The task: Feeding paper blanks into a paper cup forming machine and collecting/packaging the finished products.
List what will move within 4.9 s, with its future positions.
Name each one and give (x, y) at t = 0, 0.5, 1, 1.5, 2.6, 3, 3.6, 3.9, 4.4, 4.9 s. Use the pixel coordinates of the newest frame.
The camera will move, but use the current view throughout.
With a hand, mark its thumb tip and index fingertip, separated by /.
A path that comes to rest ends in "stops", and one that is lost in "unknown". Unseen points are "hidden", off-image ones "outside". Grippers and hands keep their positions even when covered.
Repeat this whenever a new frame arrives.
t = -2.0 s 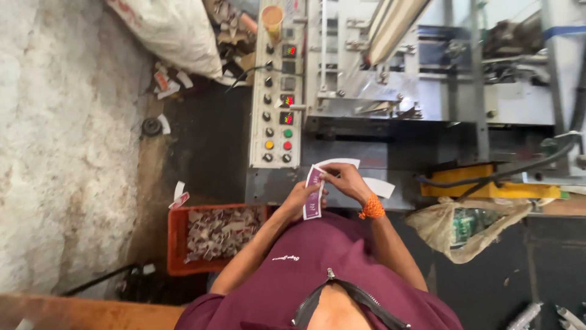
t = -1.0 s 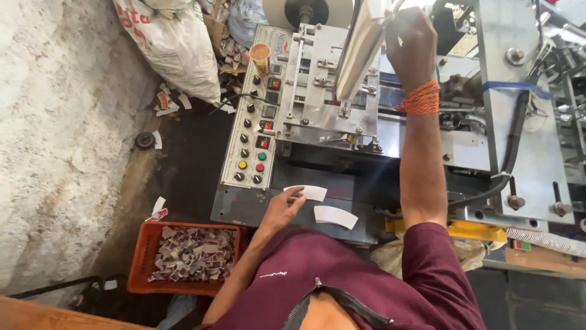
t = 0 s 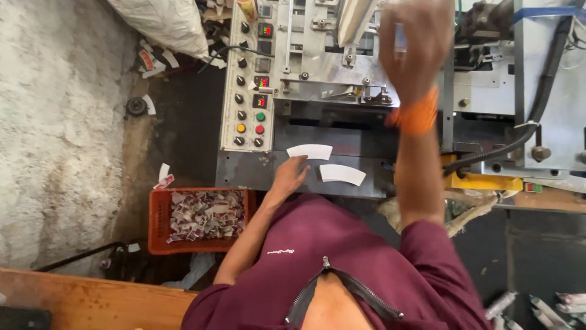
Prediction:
hinged feeder rack filled with blanks: (355, 20) (355, 20) (355, 20) (355, 20) (355, 20) (355, 20) outside outside outside (179, 0)
white and purple cup blank: hidden hidden hidden hidden hidden hidden hidden (371, 30) (336, 47) (395, 20)
left hand: (310, 167)/(308, 157) (320, 178)/(326, 169) (322, 177)/(325, 167) (287, 153)/(276, 141) (270, 151)/(263, 137) (301, 63)/(284, 34) outside outside outside outside

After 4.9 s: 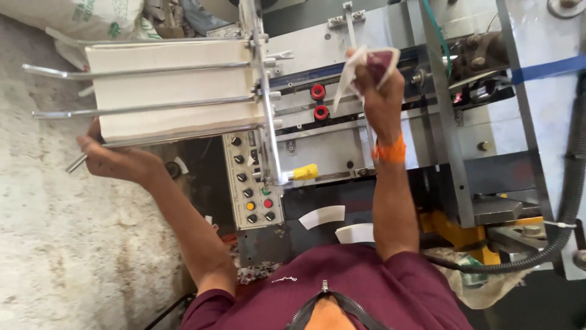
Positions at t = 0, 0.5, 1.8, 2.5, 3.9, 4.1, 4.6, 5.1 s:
hinged feeder rack filled with blanks: (174, 90) (153, 109) (195, 92) (231, 74) (331, 33) stops
white and purple cup blank: (368, 70) (299, 158) (321, 159) hidden hidden hidden (309, 176) (293, 177)
left hand: (79, 142)/(108, 118) (68, 164)/(87, 140) (106, 139)/(111, 112) (148, 98)/(147, 74) (266, 191)/(261, 182) (281, 179)/(270, 165) (298, 178)/(286, 162) (288, 180)/(295, 180)
right hand: (351, 67)/(348, 65) (297, 159)/(291, 151) (314, 105)/(325, 100) (290, 182)/(288, 176) (320, 154)/(327, 135) (324, 141)/(330, 130) (331, 178)/(319, 169) (298, 162)/(305, 141)

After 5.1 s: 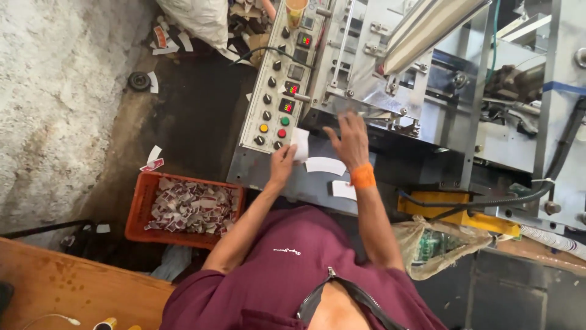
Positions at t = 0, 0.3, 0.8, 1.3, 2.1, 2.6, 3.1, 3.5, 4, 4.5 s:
white and purple cup blank: (299, 145) (284, 164) (298, 163) (276, 136) (274, 111) stops
white and purple cup blank: hidden hidden hidden hidden hidden hidden hidden (237, 31) (262, 90) (286, 98)
left hand: (295, 145)/(301, 148) (279, 162)/(284, 166) (292, 156)/(297, 159) (274, 137)/(273, 128) (326, 75)/(326, 73) (325, 65)/(324, 64) (339, 68)/(343, 63) (241, 72)/(239, 74) (268, 142)/(272, 134) (314, 188)/(323, 179)
right hand: (325, 130)/(340, 113) (315, 120)/(340, 89) (323, 156)/(328, 144) (326, 183)/(330, 182) (357, 192)/(367, 198) (362, 202)/(368, 213) (363, 202)/(366, 214) (359, 201)/(363, 211) (348, 196)/(351, 204) (342, 200)/(344, 183)

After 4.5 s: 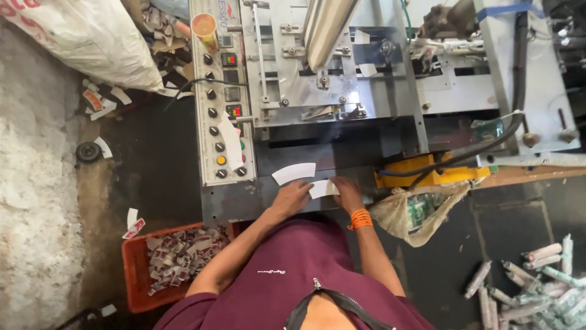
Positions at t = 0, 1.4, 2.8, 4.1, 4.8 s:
stack of white curved blanks: (323, 189) (349, 182) (349, 182) (338, 183) (348, 179)
small bundle of white blanks: hidden (335, 110) (312, 86) hidden hidden
left hand: (306, 195)/(311, 184) (320, 123)/(322, 102) (296, 90)/(300, 68) (325, 191)/(325, 174) (322, 156)/(326, 140)
right hand: (336, 195)/(331, 178) (342, 124)/(341, 101) (324, 93)/(324, 71) (344, 192)/(339, 171) (346, 160)/(344, 137)

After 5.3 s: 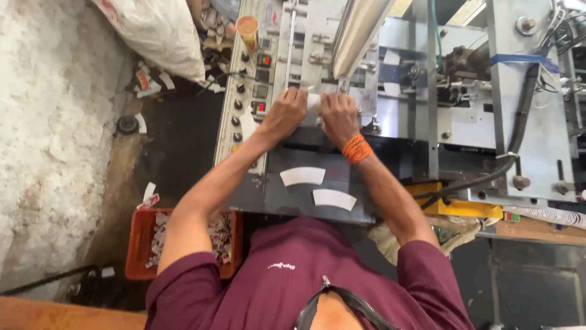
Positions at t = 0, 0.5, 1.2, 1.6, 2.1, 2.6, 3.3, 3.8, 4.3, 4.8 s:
stack of white curved blanks: (334, 199) (334, 199) (323, 208) (330, 210) (340, 206) (340, 206) (340, 206) (330, 207) (329, 154) (320, 103)
small bundle of white blanks: (313, 101) (303, 157) hidden hidden hidden hidden hidden hidden hidden hidden
small bundle of white blanks: hidden hidden hidden hidden (321, 103) (318, 116) (303, 175) hidden hidden hidden
left hand: (298, 107)/(300, 94) (296, 160)/(295, 149) (311, 217)/(320, 204) (320, 213)/(324, 201) (304, 109)/(314, 87) (304, 118)/(310, 109) (294, 177)/(292, 170) (315, 214)/(324, 197) (313, 161)/(321, 141) (303, 105)/(309, 86)
right hand: (326, 115)/(325, 98) (313, 162)/(314, 145) (330, 215)/(328, 199) (335, 218)/(335, 204) (336, 111)/(338, 91) (336, 124)/(336, 114) (306, 174)/(315, 164) (334, 219)/(334, 200) (336, 168)/(334, 144) (332, 112)/(331, 95)

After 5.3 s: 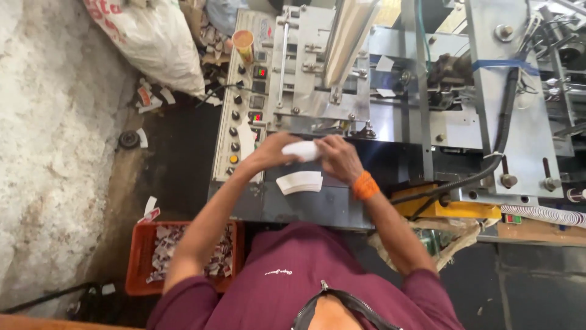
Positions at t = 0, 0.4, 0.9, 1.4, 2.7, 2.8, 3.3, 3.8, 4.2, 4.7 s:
stack of white curved blanks: (299, 182) (297, 195) (302, 212) (315, 208) (318, 214) (318, 215) (326, 216) outside outside outside
left hand: (299, 160)/(299, 144) (293, 196)/(288, 188) (301, 219)/(300, 202) (307, 211)/(307, 195) (306, 222)/(298, 199) (305, 223)/(299, 202) (310, 218)/(305, 202) (351, 22)/outside outside/(326, 21) outside/(333, 8)
right hand: (323, 158)/(317, 143) (302, 189)/(307, 182) (307, 219)/(306, 196) (318, 217)/(323, 203) (323, 222)/(337, 205) (323, 224)/(337, 207) (330, 222)/(345, 208) outside outside outside

